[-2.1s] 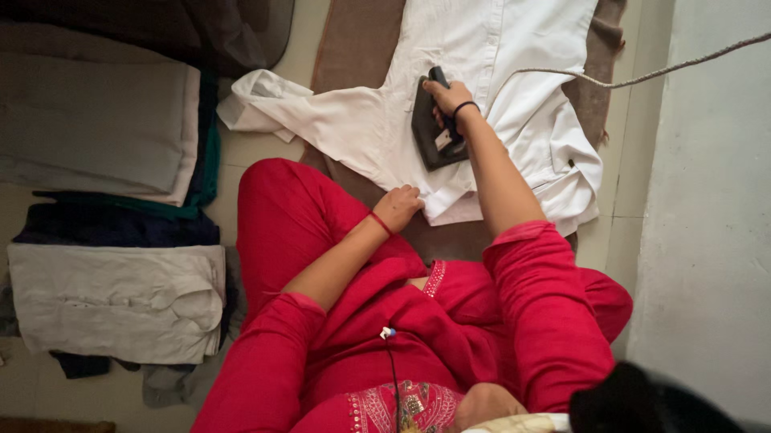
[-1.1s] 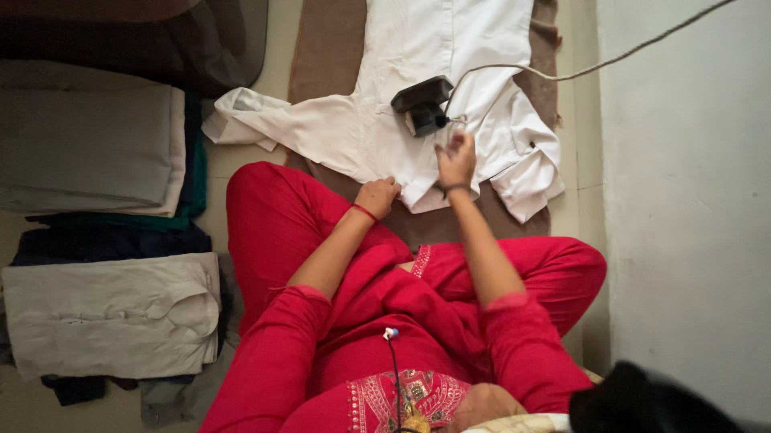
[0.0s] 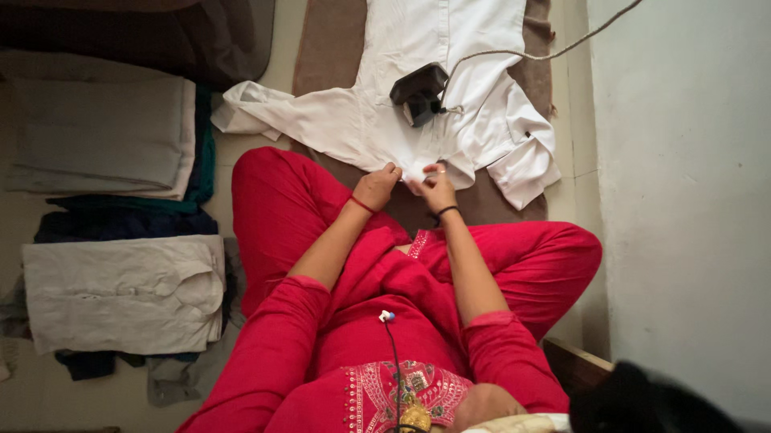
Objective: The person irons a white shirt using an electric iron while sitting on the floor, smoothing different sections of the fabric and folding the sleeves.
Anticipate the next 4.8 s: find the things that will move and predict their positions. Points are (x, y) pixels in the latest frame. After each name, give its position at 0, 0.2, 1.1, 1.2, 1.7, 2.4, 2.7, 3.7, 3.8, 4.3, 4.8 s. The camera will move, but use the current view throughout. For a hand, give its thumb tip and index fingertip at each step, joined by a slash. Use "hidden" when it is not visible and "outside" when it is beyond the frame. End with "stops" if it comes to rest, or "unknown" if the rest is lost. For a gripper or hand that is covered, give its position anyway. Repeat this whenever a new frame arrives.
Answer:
black electric iron: (420, 94) (420, 94) (420, 94) (420, 94) (420, 94) (420, 94) (420, 94) (420, 94) (420, 94) (409, 71) (413, 125)
left hand: (389, 182)/(397, 177) (387, 185)/(396, 178) (344, 147)/(318, 143) (338, 146)/(307, 145) (317, 146)/(313, 131) (369, 158)/(354, 130) (403, 167)/(400, 156) (419, 202)/(425, 181) (419, 208)/(425, 181) (423, 214)/(432, 188) (421, 214)/(430, 190)
right hand: (411, 183)/(427, 171) (412, 183)/(425, 164) (406, 189)/(409, 184) (405, 188)/(409, 183) (399, 191)/(406, 186) (409, 182)/(410, 181) (434, 151)/(437, 146) (437, 157)/(441, 157) (431, 145)/(438, 139) (412, 93)/(414, 83) (412, 89)/(415, 101)

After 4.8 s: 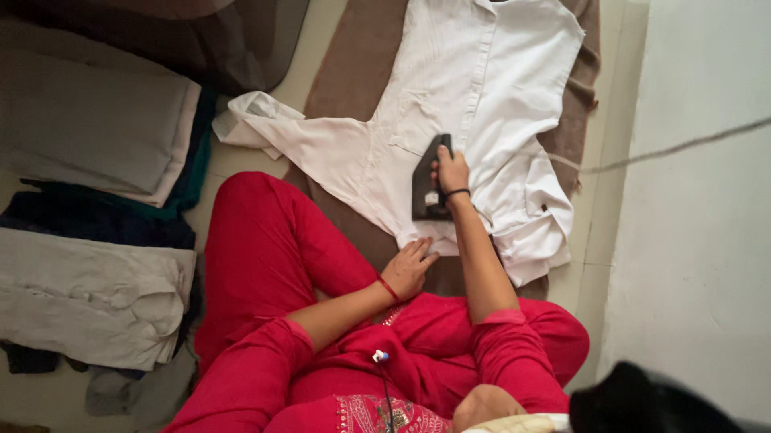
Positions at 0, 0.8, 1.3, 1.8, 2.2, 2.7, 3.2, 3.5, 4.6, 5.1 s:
black electric iron: (432, 180) (398, 182) (393, 172) (395, 196) (399, 192) (395, 189) (392, 190) (398, 176) (381, 145) (394, 153)
left hand: (420, 275)/(435, 254) (438, 284)/(443, 253) (440, 282)/(446, 254) (428, 289)/(438, 272) (346, 161)/(338, 161) (346, 159)/(342, 141) (347, 155)/(343, 137) (341, 142)/(338, 134) (336, 128)/(335, 120) (322, 121)/(323, 117)
right hand: (441, 146)/(441, 157) (419, 145)/(416, 157) (417, 129)/(411, 142) (415, 160)/(415, 176) (423, 158)/(419, 174) (417, 154)/(413, 170) (407, 159)/(407, 174) (412, 142)/(410, 154) (395, 104)/(395, 123) (405, 112)/(410, 130)

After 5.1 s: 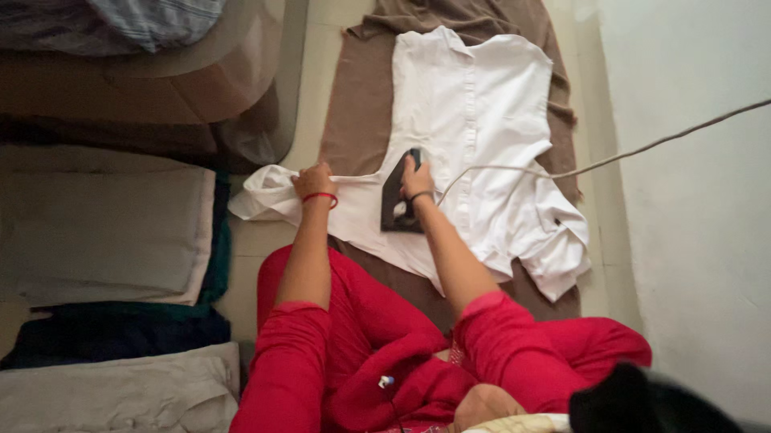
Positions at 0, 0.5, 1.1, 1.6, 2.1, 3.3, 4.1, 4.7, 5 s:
black electric iron: (402, 195) (413, 222) (437, 148) (430, 172) (446, 118) (418, 110) (401, 170) (407, 134) (409, 123)
left hand: (328, 179)/(328, 176) (318, 172)/(318, 168) (357, 188)/(371, 178) (348, 177)/(349, 161) (375, 165)/(370, 161) (380, 174)/(377, 170) (356, 172)/(359, 171) (367, 163)/(366, 151) (364, 168)/(363, 156)
right hand: (407, 156)/(413, 171) (425, 182)/(421, 197) (448, 106)/(446, 122) (440, 133)/(439, 148) (458, 75)/(457, 91) (427, 65)/(427, 83) (403, 130)/(405, 146) (410, 93)/(411, 111) (409, 81)/(411, 100)

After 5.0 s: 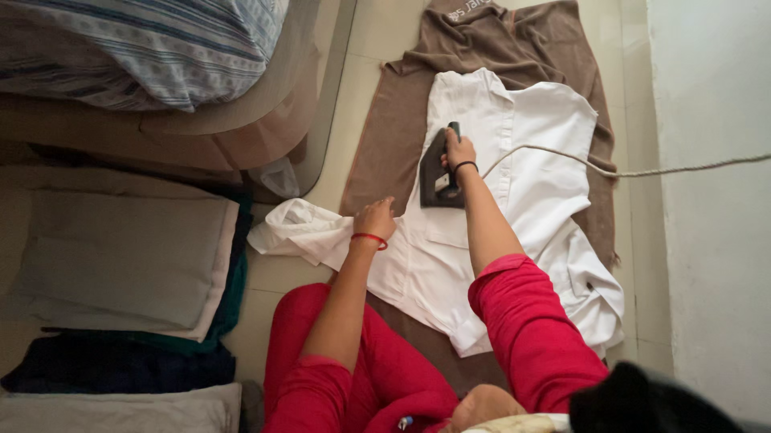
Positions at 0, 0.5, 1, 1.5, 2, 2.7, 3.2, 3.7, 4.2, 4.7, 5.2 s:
black electric iron: (442, 168) (439, 260) (466, 228) (431, 216) (457, 244) (442, 259) (444, 247) (435, 248) (433, 259) (467, 229) (451, 257)
left hand: (391, 212)/(392, 199) (385, 220)/(383, 209) (385, 220)/(382, 211) (384, 217)/(384, 207) (384, 221)/(387, 208) (384, 219)/(387, 205) (383, 219)/(386, 205) (385, 219)/(386, 206) (387, 220)/(388, 207) (386, 217)/(386, 207) (392, 220)/(393, 214)
right hand: (448, 128)/(447, 145) (434, 230)/(439, 242) (488, 189)/(479, 205) (434, 175)/(434, 193) (483, 203)/(475, 218) (442, 222)/(443, 235) (449, 211)/(445, 228) (436, 209)/(437, 224) (430, 225)/(432, 238) (488, 189)/(479, 204) (458, 219)/(455, 233)

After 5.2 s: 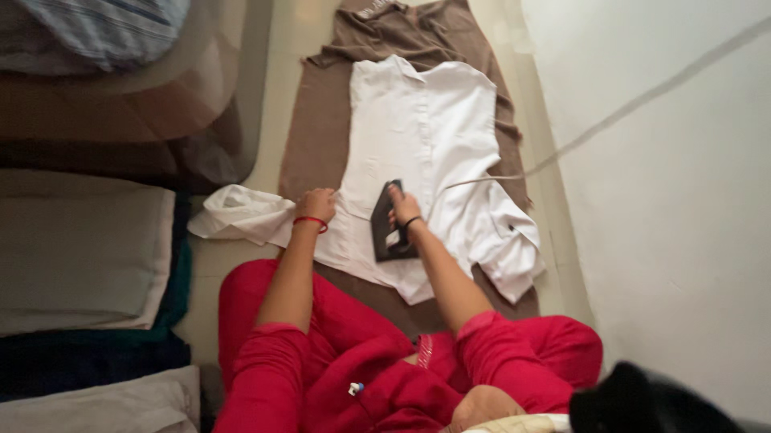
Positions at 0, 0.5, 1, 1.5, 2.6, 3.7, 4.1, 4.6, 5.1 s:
black electric iron: (392, 224) (459, 194) (500, 143) (493, 149) (541, 161) (411, 197) (403, 172) (395, 131) (402, 180)
white shirt: (417, 183) (414, 183) (416, 186) (414, 183) (454, 238) (432, 234) (427, 224) stops
left hand: (332, 199)/(333, 194) (337, 200)/(328, 188) (335, 197)/(326, 195) (340, 189)/(332, 191) (501, 331)/(506, 294) (347, 171)/(345, 171) (352, 132)/(344, 132) (346, 128)/(342, 117) (355, 192)/(343, 177)
right hand: (391, 187)/(392, 201) (463, 175)/(464, 177) (492, 159)/(503, 149) (483, 165)/(494, 158) (528, 188)/(543, 177) (403, 163)/(410, 180) (403, 134)/(407, 150) (397, 92)/(400, 106) (404, 140)/(409, 155)

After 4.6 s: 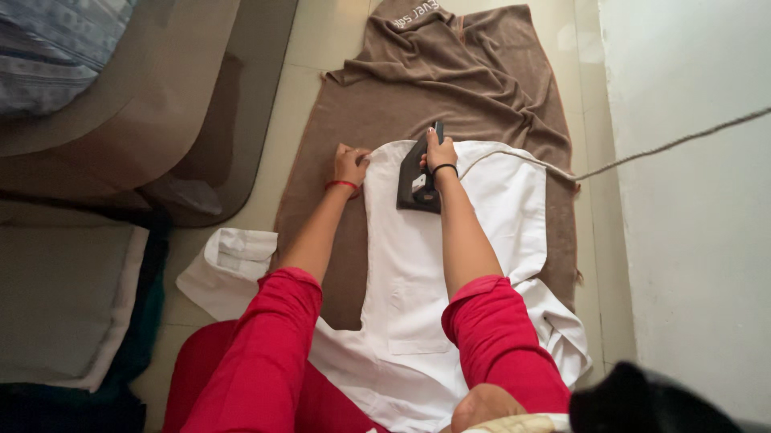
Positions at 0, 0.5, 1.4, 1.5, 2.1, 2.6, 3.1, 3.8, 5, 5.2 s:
black electric iron: (422, 172) (422, 229) (429, 170) (427, 163) (409, 229) (395, 202) (394, 189) (379, 238) (383, 169) (405, 162)
left hand: (368, 160)/(365, 147) (366, 240)/(356, 221) (379, 281)/(386, 258) (379, 280)/(384, 256) (355, 224)/(358, 209) (343, 208)/(339, 201) (333, 205)/(333, 199) (332, 208)/(329, 202) (344, 208)/(346, 204) (344, 208)/(346, 205)
right hand: (430, 130)/(431, 144) (429, 186)/(434, 200) (446, 126)/(442, 145) (444, 116)/(439, 135) (412, 189)/(412, 205) (394, 159)/(399, 180) (392, 147)/(396, 172) (376, 196)/(383, 217) (357, 159)/(385, 154) (380, 154)/(406, 146)

